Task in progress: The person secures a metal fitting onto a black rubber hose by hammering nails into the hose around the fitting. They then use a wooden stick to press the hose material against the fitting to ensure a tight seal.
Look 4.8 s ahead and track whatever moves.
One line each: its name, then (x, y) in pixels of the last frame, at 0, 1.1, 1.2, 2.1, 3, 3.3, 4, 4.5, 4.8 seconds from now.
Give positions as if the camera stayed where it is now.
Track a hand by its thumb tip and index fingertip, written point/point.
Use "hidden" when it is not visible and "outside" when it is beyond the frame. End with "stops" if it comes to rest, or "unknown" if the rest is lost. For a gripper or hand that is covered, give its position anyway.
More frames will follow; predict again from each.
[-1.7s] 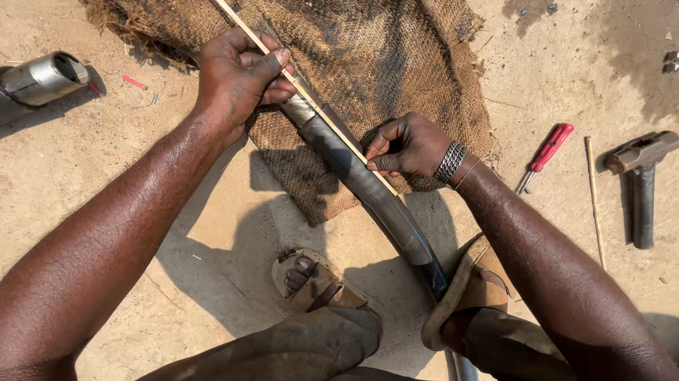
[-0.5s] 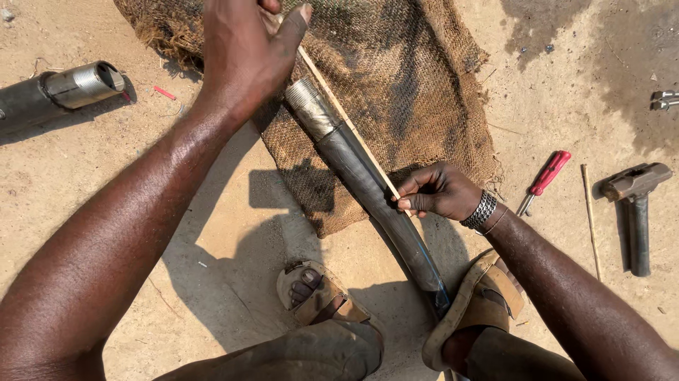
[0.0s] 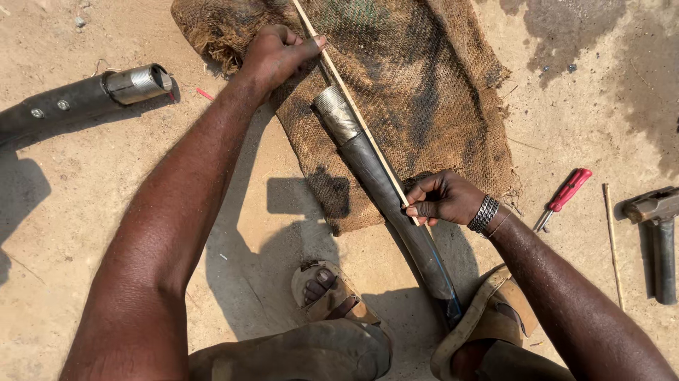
long thin wooden stick: (348, 98) (343, 106) (341, 105) (356, 82) (335, 82) (328, 78) (329, 77) (337, 88) (337, 90)
left hand: (318, 43)/(302, 52) (336, 88)/(329, 84) (336, 88)/(328, 85) outside/(279, 8) (337, 77)/(326, 84) (329, 69)/(322, 77) (327, 70)/(328, 79) (332, 85)/(331, 96) (331, 87)/(327, 95)
right hand: (409, 211)/(406, 210) (402, 211)/(413, 205) (402, 210)/(414, 204) (414, 208)/(418, 198) (394, 175)/(395, 165) (394, 175)/(389, 160) (394, 181)/(389, 168) (410, 204)/(409, 192) (407, 207)/(407, 194)

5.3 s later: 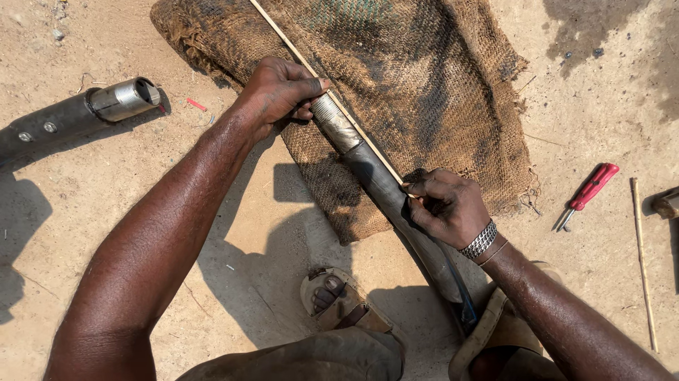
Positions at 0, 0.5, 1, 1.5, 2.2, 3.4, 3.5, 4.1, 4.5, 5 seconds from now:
left hand: (323, 88)/(317, 95) (323, 87)/(316, 94) (324, 88)/(316, 92) (325, 88)/(322, 91) (328, 87)/(321, 92) (326, 87)/(322, 92) (326, 86)/(322, 92) (328, 88)/(323, 92) (326, 89)/(324, 95) (373, 150)/(316, 128)

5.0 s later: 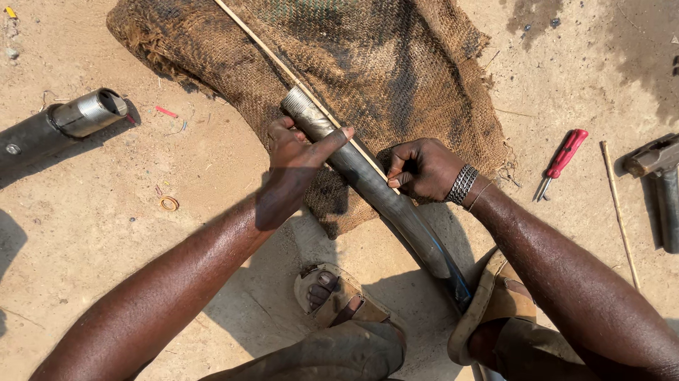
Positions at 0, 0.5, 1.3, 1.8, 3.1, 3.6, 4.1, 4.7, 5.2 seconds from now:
long thin wooden stick: (298, 84) (291, 78) (292, 59) (294, 63) (283, 99) (305, 96) (316, 72) (317, 81) (318, 87)
left hand: (346, 135)/(287, 120) (360, 149)/(291, 131) (353, 144)/(279, 89) (350, 142)/(275, 91) (344, 165)/(269, 121) (352, 159)/(286, 124) (376, 156)/(298, 109) (377, 153)/(299, 106) (368, 144)/(295, 104)
right hand: (390, 187)/(395, 180) (386, 183)/(394, 177) (637, 77)/(638, 77) outside (524, 218)/(528, 212) (386, 174)/(393, 178) (408, 157)/(408, 146) (431, 155)/(433, 147) (430, 183)/(437, 182)

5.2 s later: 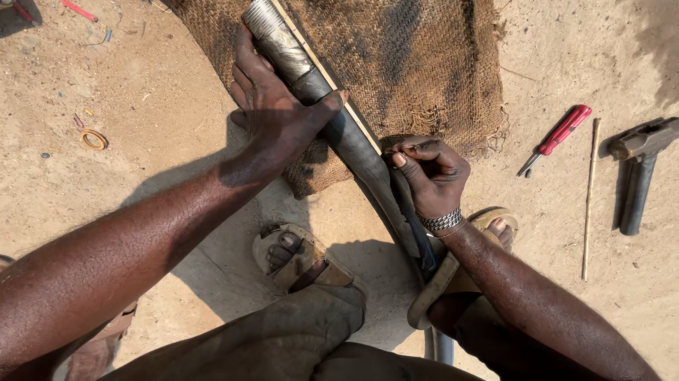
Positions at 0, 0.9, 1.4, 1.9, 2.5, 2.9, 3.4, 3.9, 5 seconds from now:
long thin wooden stick: (282, 14) outside (284, 8) (290, 17) (293, 24) (293, 28) (305, 43) (313, 45) (280, 3)
small metal nail: (390, 153) (392, 152) (387, 156) (387, 155) (384, 154) (381, 153) hidden hidden (455, 107)
left hand: (337, 100)/(250, 32) (344, 104)/(256, 27) (341, 104)/(253, 31) (338, 104)/(254, 30) (336, 105)/(252, 37) (335, 104)/(247, 36) (335, 105)/(264, 49) (334, 109)/(304, 83) (340, 97)/(250, 28)
right hand: (400, 156)/(408, 156) (402, 156)/(411, 157) (399, 161)/(408, 163) (393, 162)/(400, 163) (389, 159)/(399, 163) (384, 157)/(393, 163) (382, 155)/(389, 157) (382, 154)/(389, 156) (444, 117)/(452, 106)

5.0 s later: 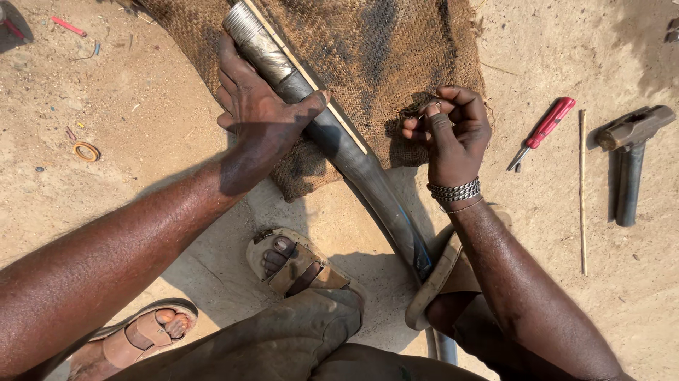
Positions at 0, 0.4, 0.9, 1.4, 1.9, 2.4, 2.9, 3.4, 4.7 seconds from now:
long thin wooden stick: (255, 12) outside (248, 1) outside outside outside (249, 1) outside (287, 33)
small metal nail: (437, 104) hidden hidden hidden hidden hidden hidden (397, 93) hidden
left hand: (322, 101)/(227, 38) (321, 99)/(220, 35) (321, 103)/(221, 35) (321, 101)/(222, 33) (302, 75)/(201, 16) (288, 57)/(225, 15) (284, 49)/(227, 14) (283, 50)/(231, 14) (298, 53)/(236, 8)
right hand: (427, 114)/(434, 104) (366, 150)/(370, 141) (364, 151)/(368, 144) (360, 149)/(367, 142) (345, 127)/(355, 124) (333, 113)/(340, 110) (341, 110)/(347, 107) (394, 95)/(393, 87) (364, 130)/(347, 115)

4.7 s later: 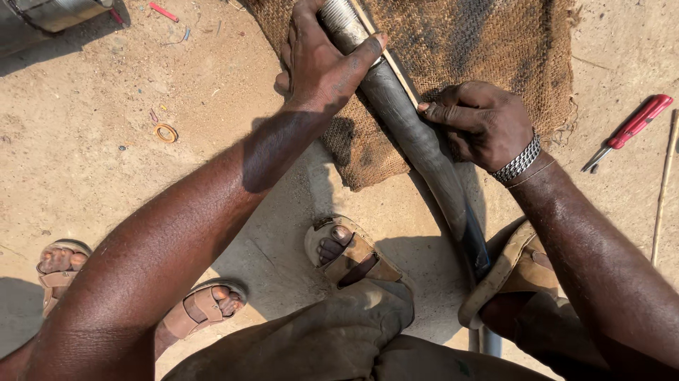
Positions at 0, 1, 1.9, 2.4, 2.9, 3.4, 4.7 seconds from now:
long thin wooden stick: (367, 25) hidden (392, 65) (386, 60) (369, 23) outside outside
right hand: (439, 127)/(424, 111) (451, 118)/(424, 107) (455, 125)/(428, 109) (451, 126)/(435, 115) (461, 126)/(444, 114) (456, 128)/(430, 109) (433, 100)/(428, 95)

